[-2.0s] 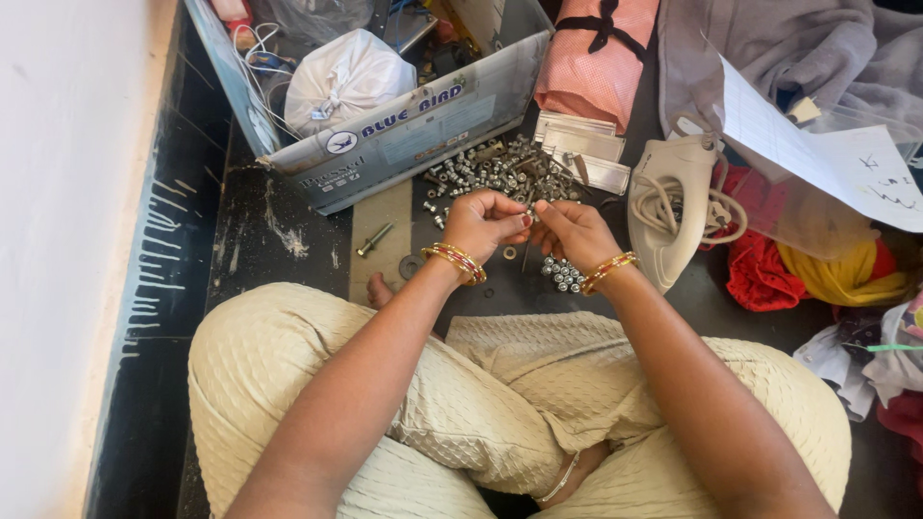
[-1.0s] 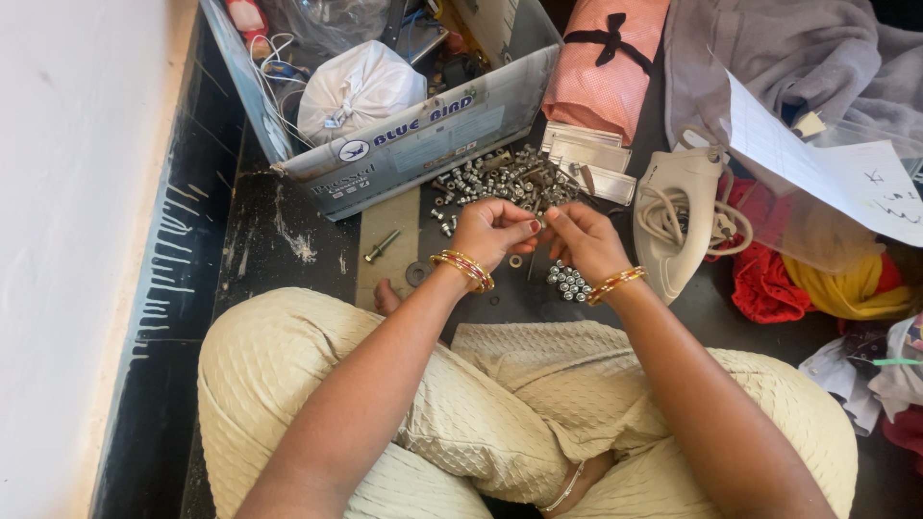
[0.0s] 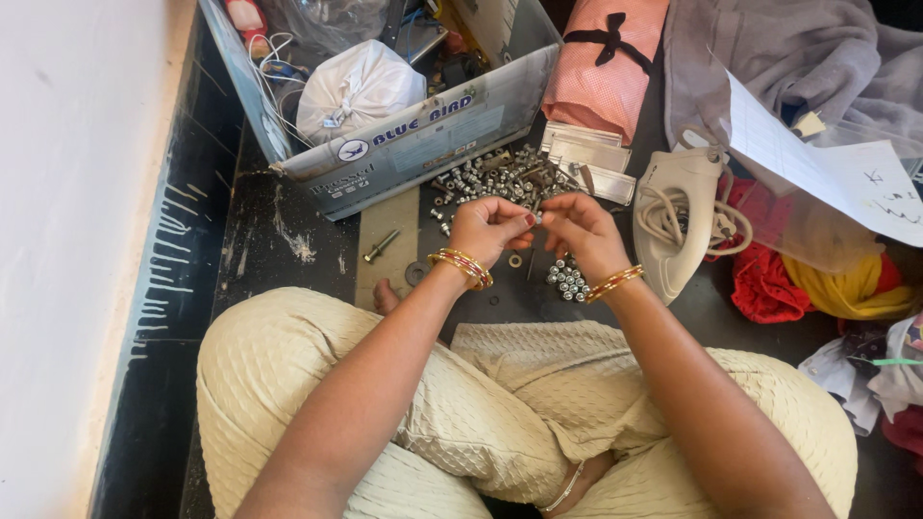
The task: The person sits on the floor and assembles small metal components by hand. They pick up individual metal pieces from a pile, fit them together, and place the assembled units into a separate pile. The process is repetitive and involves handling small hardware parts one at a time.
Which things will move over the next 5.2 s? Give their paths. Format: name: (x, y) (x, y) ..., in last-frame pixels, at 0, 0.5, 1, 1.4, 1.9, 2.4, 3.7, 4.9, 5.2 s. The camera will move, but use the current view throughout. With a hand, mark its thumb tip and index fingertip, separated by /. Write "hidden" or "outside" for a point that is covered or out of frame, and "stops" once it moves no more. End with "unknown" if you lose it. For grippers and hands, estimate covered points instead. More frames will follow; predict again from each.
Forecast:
right hand: (549, 218)/(547, 211) (548, 228)/(549, 210) (545, 228)/(545, 218) (542, 230)/(545, 212) (539, 231)/(546, 214) (540, 223)/(542, 217) (538, 225)/(541, 217) (537, 233)/(544, 218) (543, 223)/(546, 214)

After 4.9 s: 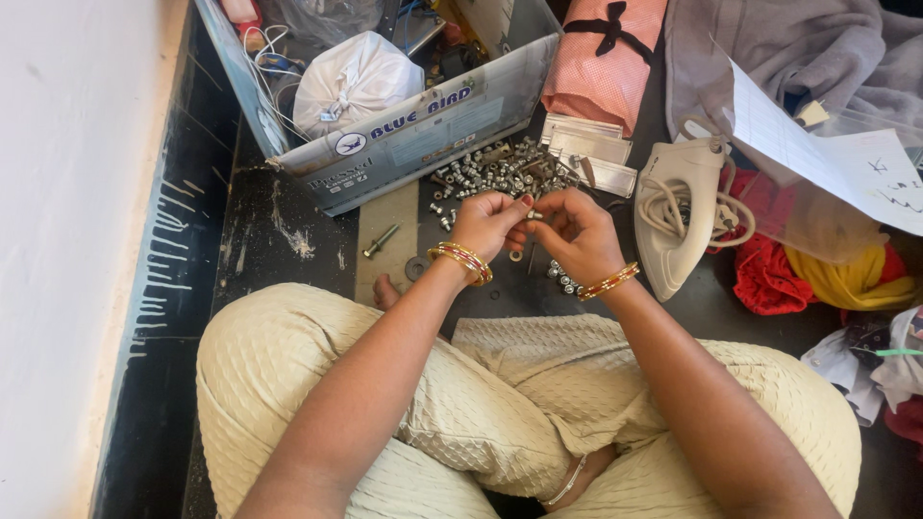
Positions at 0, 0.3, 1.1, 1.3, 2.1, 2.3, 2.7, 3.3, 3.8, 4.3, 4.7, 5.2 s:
small silver bolt: (534, 215) (535, 207) (566, 246) (565, 247) hidden hidden hidden hidden hidden hidden hidden hidden
small silver bolt with nut: hidden hidden hidden hidden hidden (521, 229) (529, 216) (530, 215) (579, 232) hidden hidden hidden
small silver bolt: hidden hidden hidden hidden hidden hidden hidden hidden hidden hidden (515, 231) (534, 216)
left hand: (528, 198)/(524, 222) (523, 194)/(528, 223) (492, 170)/(506, 194) (498, 179)/(504, 194) (473, 248)/(478, 244) (514, 228)/(511, 226) (520, 212)/(519, 212) (523, 211)/(525, 212) (448, 236)/(448, 237) (483, 256)/(480, 256) (513, 225)/(515, 233) (429, 219)/(436, 216)
right hand: (534, 226)/(541, 211) (540, 217)/(543, 207) (576, 243)/(572, 239) (575, 243)/(571, 240) (551, 240)/(549, 229) (529, 246)/(525, 221) (535, 223)/(533, 215) (540, 220)/(539, 212) (587, 233)/(585, 223) (580, 229)/(571, 221) (523, 239)/(521, 229) (546, 229)/(541, 219)

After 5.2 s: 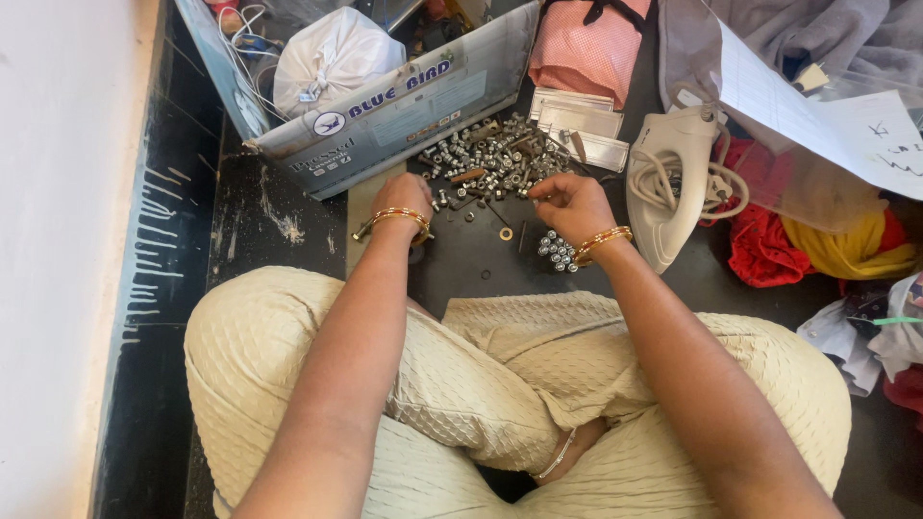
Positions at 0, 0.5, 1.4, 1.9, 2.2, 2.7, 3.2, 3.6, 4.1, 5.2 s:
small silver bolt: (526, 195) (524, 198) (539, 201) (584, 217) (582, 218) hidden hidden hidden hidden hidden
small silver bolt: hidden hidden hidden hidden hidden hidden hidden (553, 204) (526, 192) (530, 190)
left hand: (421, 201)/(429, 198) (425, 230)/(422, 222) (511, 182)/(503, 201) (495, 169)/(490, 185) (497, 172)/(486, 187) (498, 177)/(487, 191) (502, 184)/(490, 195) (508, 193)/(496, 201) (514, 189)/(520, 184) (521, 188)/(524, 194)
right hand: (538, 208)/(534, 197) (536, 210)/(529, 204) (546, 203)/(545, 197) (595, 212)/(589, 211) (591, 214)/(584, 213) (552, 204)/(556, 190) (558, 204)/(562, 198) (553, 212)/(564, 205) (529, 202)/(536, 188) (537, 184)/(542, 188)

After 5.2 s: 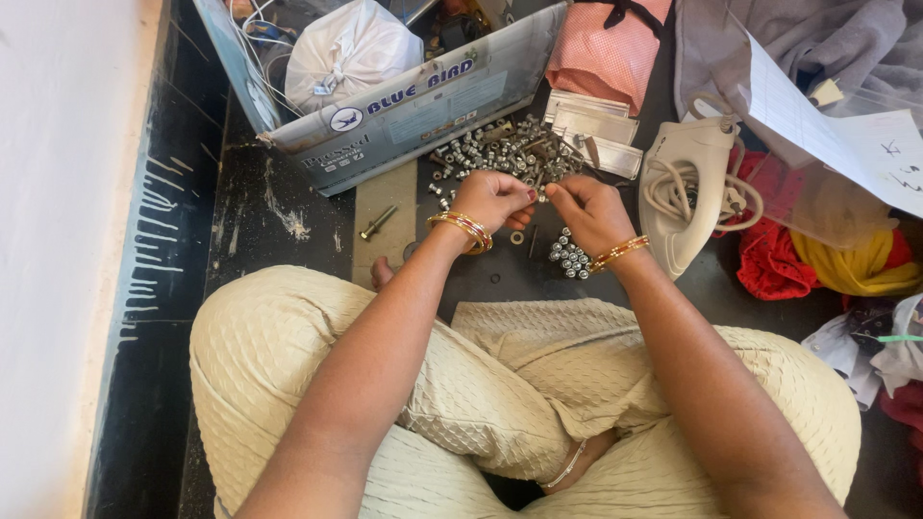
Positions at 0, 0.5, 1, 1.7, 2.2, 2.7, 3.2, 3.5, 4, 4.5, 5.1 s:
small silver bolt: (542, 196) (540, 197) (542, 200) (542, 198) (546, 200) (543, 199) (545, 199) (561, 194) hidden hidden hidden
small silver nut: (538, 196) (536, 197) (538, 200) (538, 198) (541, 200) (540, 199) (540, 199) (557, 194) hidden hidden hidden
left hand: (532, 193)/(535, 199) (535, 194)/(535, 201) (534, 194)/(534, 203) (536, 193)/(535, 205) (538, 193)/(536, 206) (535, 190)/(533, 206) (535, 190)/(533, 207) (537, 182)/(535, 205) (529, 172)/(525, 192) (533, 172)/(527, 191) (533, 180)/(527, 194)
right hand: (549, 190)/(555, 194) (548, 199)/(552, 196) (544, 215)/(552, 199) (545, 201)/(551, 199) (545, 216)/(553, 196) (546, 215)/(552, 195) (546, 212)/(552, 197) (565, 198)/(570, 196) (609, 219)/(611, 215) (611, 234)/(613, 232) (575, 210)/(584, 199)

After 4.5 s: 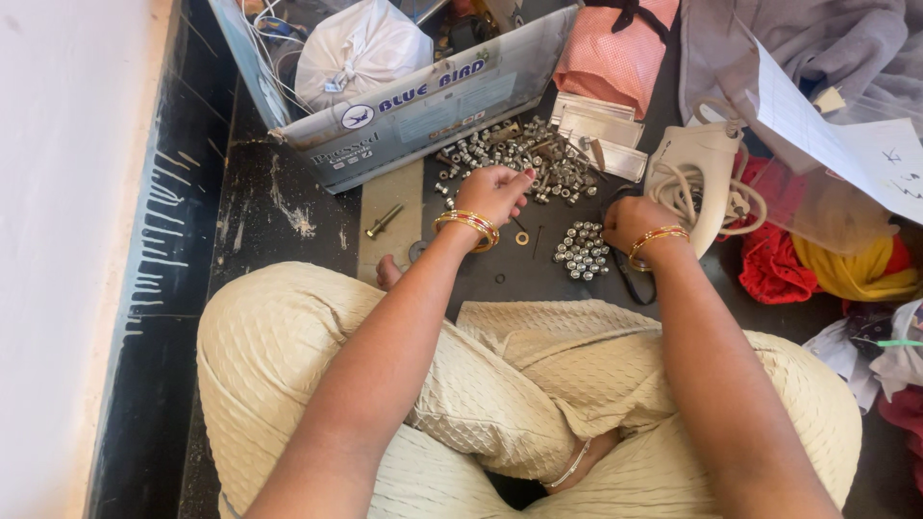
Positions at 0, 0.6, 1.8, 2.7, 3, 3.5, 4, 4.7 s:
small silver bolt with nut: hidden hidden (536, 195) (536, 195) (539, 195) (583, 183) (586, 219) hidden
left hand: (534, 172)/(527, 191) (534, 179)/(527, 193) (534, 195)/(536, 200) (533, 196)/(536, 203) (533, 190)/(532, 205) (536, 178)/(533, 189) (535, 177)/(530, 190) (536, 185)/(528, 196)
right hand: (609, 235)/(611, 233) (574, 210)/(583, 199) (543, 201)/(550, 200) (546, 203)/(552, 191) (542, 203)/(546, 194) (583, 184)/(591, 183) (585, 216)/(594, 213) (567, 208)/(574, 187)

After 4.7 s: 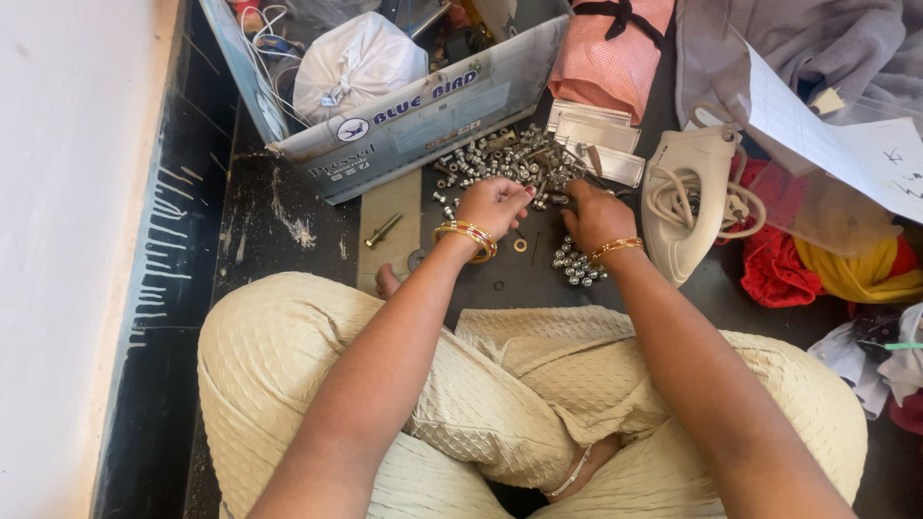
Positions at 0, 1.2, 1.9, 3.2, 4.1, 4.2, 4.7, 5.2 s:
right hand: (566, 213)/(571, 192) (557, 211)/(554, 193) (555, 204)/(550, 189) (552, 198)/(553, 208) (549, 206)/(550, 203) (550, 195)/(548, 215) (549, 190)/(545, 210) (554, 190)/(551, 206)

